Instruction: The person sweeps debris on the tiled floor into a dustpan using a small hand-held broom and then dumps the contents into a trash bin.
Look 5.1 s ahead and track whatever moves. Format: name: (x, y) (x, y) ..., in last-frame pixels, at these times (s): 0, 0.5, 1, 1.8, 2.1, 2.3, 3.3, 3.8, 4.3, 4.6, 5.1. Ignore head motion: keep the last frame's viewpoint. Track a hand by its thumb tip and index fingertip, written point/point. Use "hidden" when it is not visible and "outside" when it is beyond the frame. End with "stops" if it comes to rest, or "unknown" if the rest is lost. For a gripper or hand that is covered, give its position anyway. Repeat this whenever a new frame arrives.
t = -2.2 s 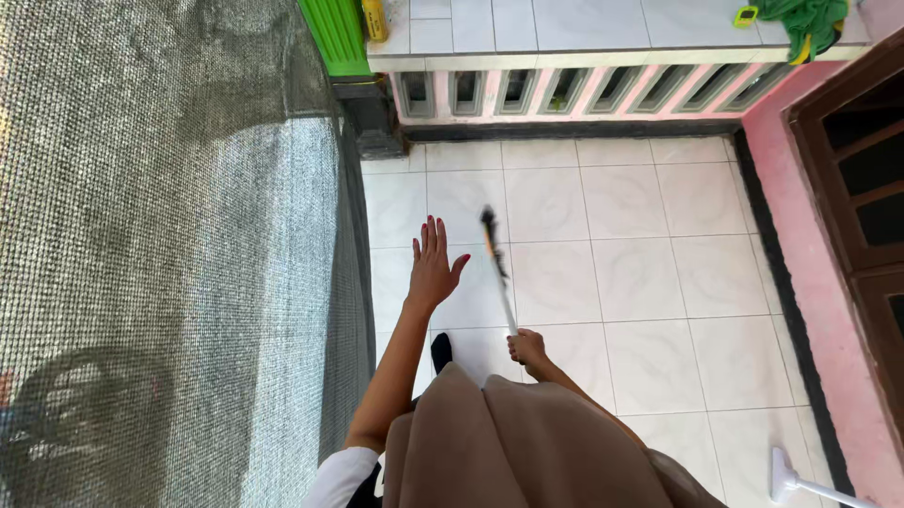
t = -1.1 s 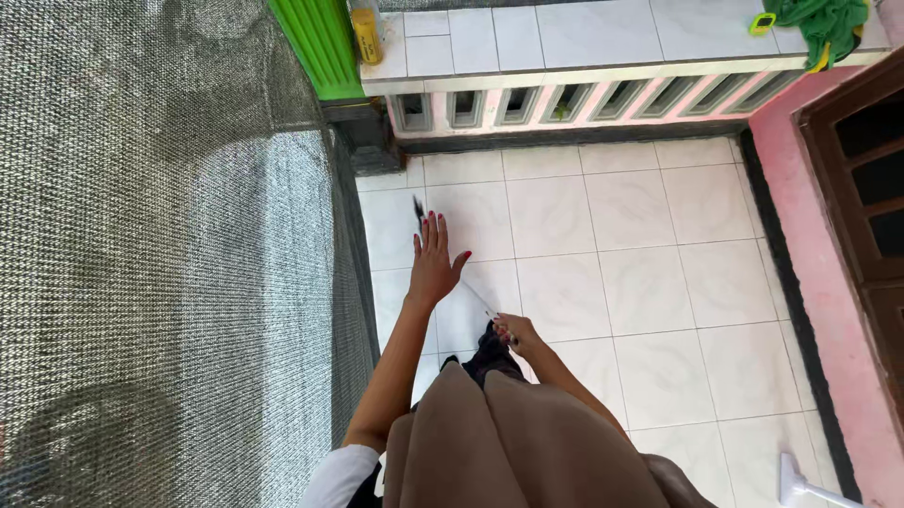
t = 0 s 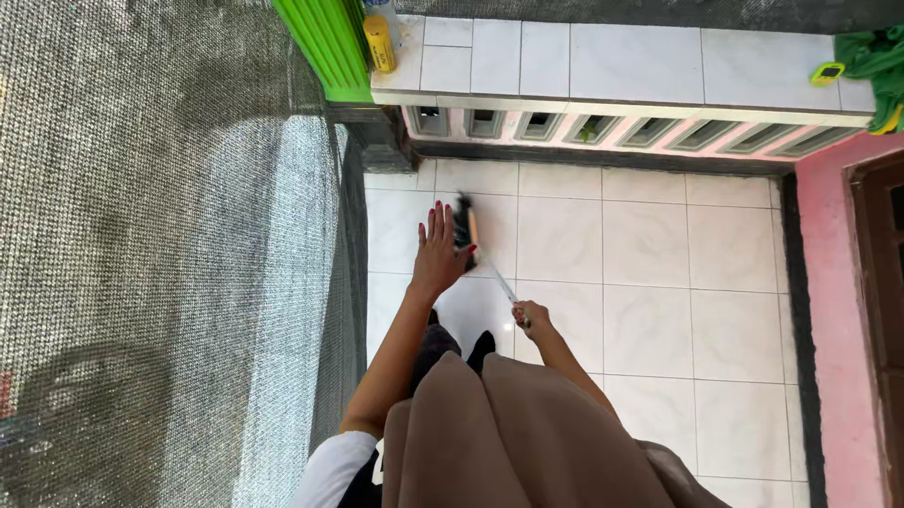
black-bristled broom with orange head and white handle: (475, 240) (487, 195) (490, 180) (570, 174) (654, 226) (683, 170) (725, 113) (744, 190) (772, 134) (828, 215) (867, 136)
left hand: (474, 247)/(445, 208) (465, 184)/(442, 140) (466, 162)/(450, 116) (545, 137)/(542, 89) (579, 105)/(576, 56) (606, 107)/(605, 58) (739, 79)/(768, 35) (753, 65)/(788, 22) (806, 78)/(850, 36) (860, 76)/(903, 32) outside
right hand: (511, 299)/(510, 300) (497, 280)/(504, 274) (513, 229)/(514, 233) (571, 215)/(570, 221) (608, 210)/(608, 212) (627, 193)/(629, 194) (681, 164)/(680, 168) (682, 186)/(681, 184) (727, 175)/(726, 180) (765, 204)/(768, 203) (817, 187)/(816, 190)

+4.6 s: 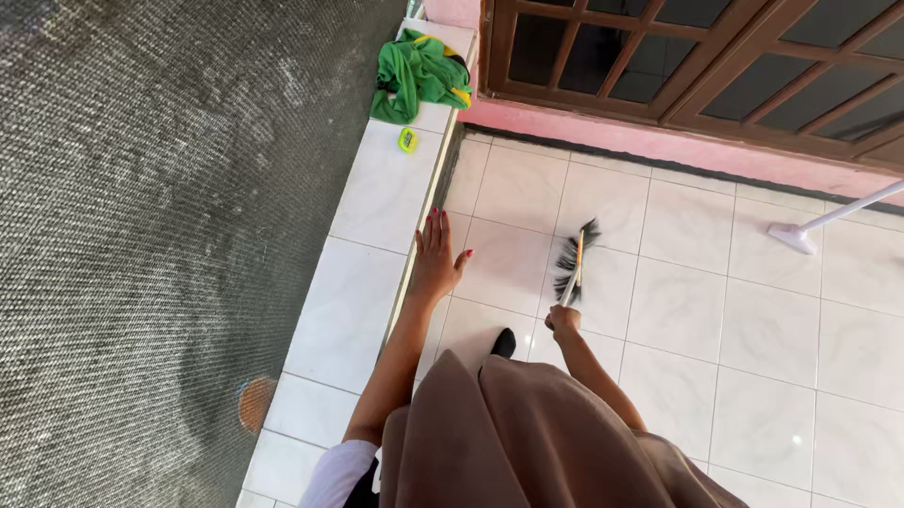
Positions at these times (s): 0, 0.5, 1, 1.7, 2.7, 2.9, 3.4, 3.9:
black-bristled broom with orange head and white handle: (579, 260) (506, 199) (568, 158) (572, 136) (674, 105) (734, 102) (660, 79) (748, 169)
left hand: (472, 251)/(442, 213) (519, 210)/(495, 170) (530, 142)/(509, 100) (514, 88)/(500, 44) (593, 19)/outside (623, 11)/outside (718, 27)/outside (712, 60)/(750, 30)
right hand: (552, 303)/(554, 307) (546, 255)/(550, 258) (556, 228)/(561, 229) (544, 189)/(547, 191) (664, 139)/(665, 141) (684, 128)/(683, 131) (664, 143)/(662, 144) (643, 167)/(640, 168)

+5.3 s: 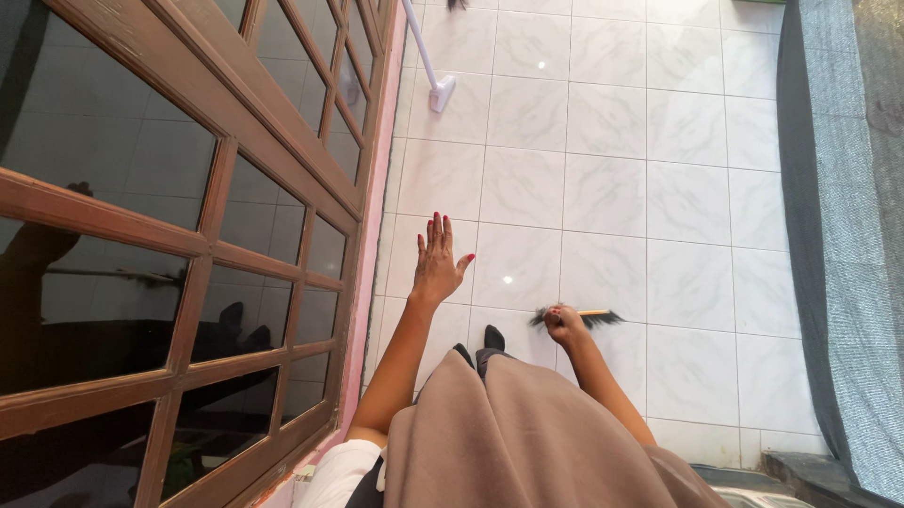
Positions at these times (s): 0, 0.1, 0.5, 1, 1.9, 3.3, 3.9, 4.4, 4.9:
black-bristled broom with orange head and white handle: (582, 315) (575, 302) (510, 216) (500, 253) (599, 317) (598, 150) (536, 140) (504, 79) (556, 48)
left hand: (473, 255)/(442, 216) (475, 256)/(444, 217) (479, 252)/(448, 212) (477, 252)/(446, 213) (513, 244)/(488, 202) (589, 147)/(567, 104) (551, 75)/(526, 31) (523, 62)/(494, 20) (512, 23)/outside
right hand: (548, 301)/(553, 303) (553, 293)/(556, 293) (534, 310)/(538, 320) (536, 304)/(538, 308) (599, 298)/(604, 302) (613, 222)/(611, 228) (562, 177)/(563, 184) (557, 140)/(556, 145) (559, 94)/(560, 98)

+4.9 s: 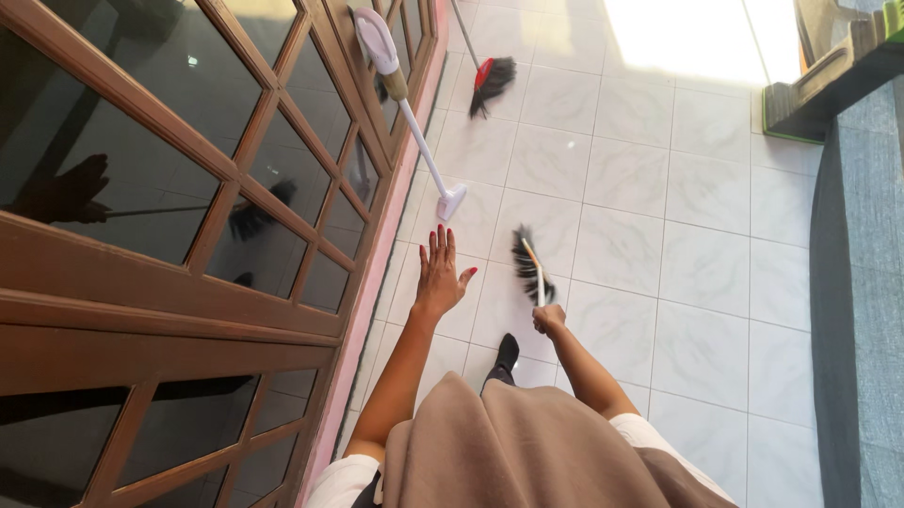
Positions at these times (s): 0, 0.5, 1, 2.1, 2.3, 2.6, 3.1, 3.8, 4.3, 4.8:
black-bristled broom with orange head and white handle: (535, 262) (449, 225) (588, 216) (634, 284) (694, 321) (736, 482) (740, 383) outside outside (899, 437)
left hand: (476, 271)/(446, 231) (510, 216)/(484, 178) (527, 211)/(510, 170) (634, 281)/(656, 239) (651, 288)/(671, 245) (696, 311)/(717, 267) (773, 386)/(806, 344) (877, 439)/outside outside outside
right hand: (535, 311)/(534, 316) (520, 279)/(521, 283) (586, 278)/(585, 281) (626, 351)/(616, 348) (648, 391)/(641, 387) (671, 458)/(672, 462) (728, 449)/(717, 444) (753, 503)/outside (878, 467)/(867, 467) (836, 457)/(835, 460)

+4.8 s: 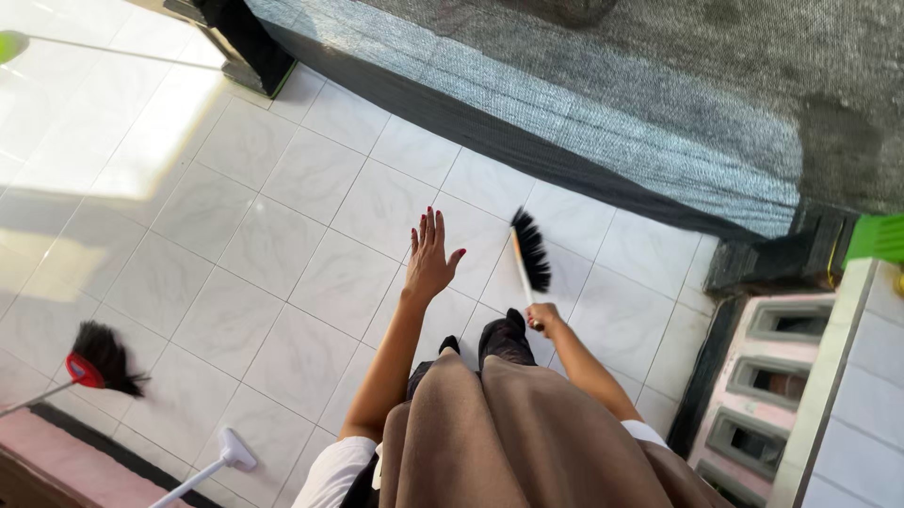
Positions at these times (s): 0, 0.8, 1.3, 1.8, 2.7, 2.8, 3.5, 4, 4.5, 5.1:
black-bristled broom with orange head and white handle: (518, 251) (507, 182) (366, 174) (374, 158) (289, 98) (274, 134) (408, 234) (313, 192) (365, 228) (247, 215)
left hand: (465, 248)/(437, 209) (452, 215)/(410, 194) (373, 169)/(328, 153) (305, 179)/(254, 175) (234, 166)/(192, 194) (238, 183)/(201, 215) (373, 232)/(365, 276) (387, 230)/(390, 273) (331, 215)/(329, 258) (328, 220)/(331, 261)
right hand: (524, 308)/(525, 312) (527, 222)/(532, 225) (458, 185)/(458, 189) (405, 178)/(408, 177) (325, 109)/(323, 112) (302, 124)/(303, 126) (397, 189)/(401, 183) (342, 166)/(345, 162) (341, 182)/(347, 181) (298, 178)/(299, 174)

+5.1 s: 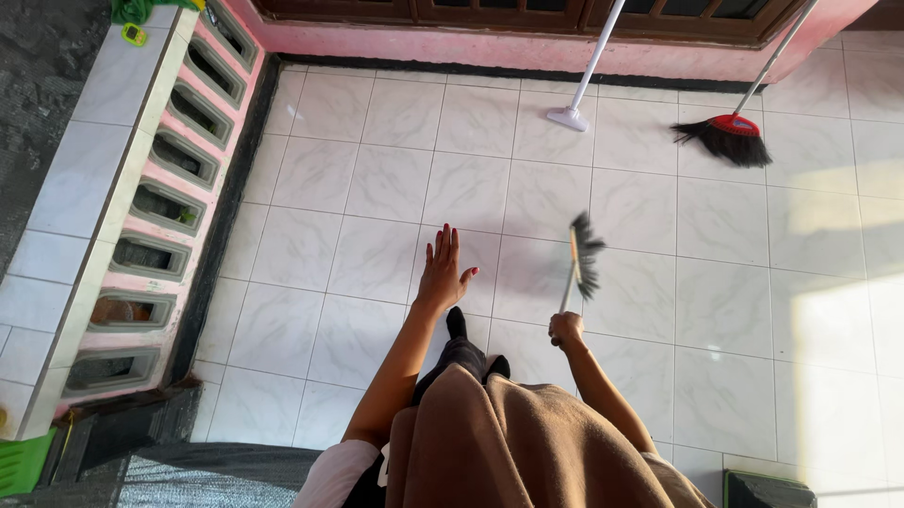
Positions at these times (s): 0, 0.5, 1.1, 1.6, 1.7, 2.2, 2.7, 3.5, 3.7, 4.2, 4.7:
black-bristled broom with orange head and white handle: (576, 258) (480, 220) (478, 138) (538, 150) (554, 141) (479, 115) (565, 108) (528, 75) (553, 55) (474, 29) (643, 88)
left hand: (477, 268)/(453, 229) (481, 196)/(460, 156) (459, 151)/(442, 112) (452, 129)/(434, 91) (457, 124)/(439, 86) (493, 68)/(475, 28) (527, 46)/(509, 7) (479, 7)/outside (469, 6)/outside outside outside
right hand: (551, 315)/(549, 319) (510, 256)/(513, 259) (503, 206)/(500, 201) (523, 190)/(521, 193) (525, 186)/(521, 190) (510, 122)/(506, 126) (569, 133)/(569, 135) (566, 119)/(567, 125) (563, 102)/(564, 109) (510, 66)/(508, 70) (612, 118)/(616, 112)

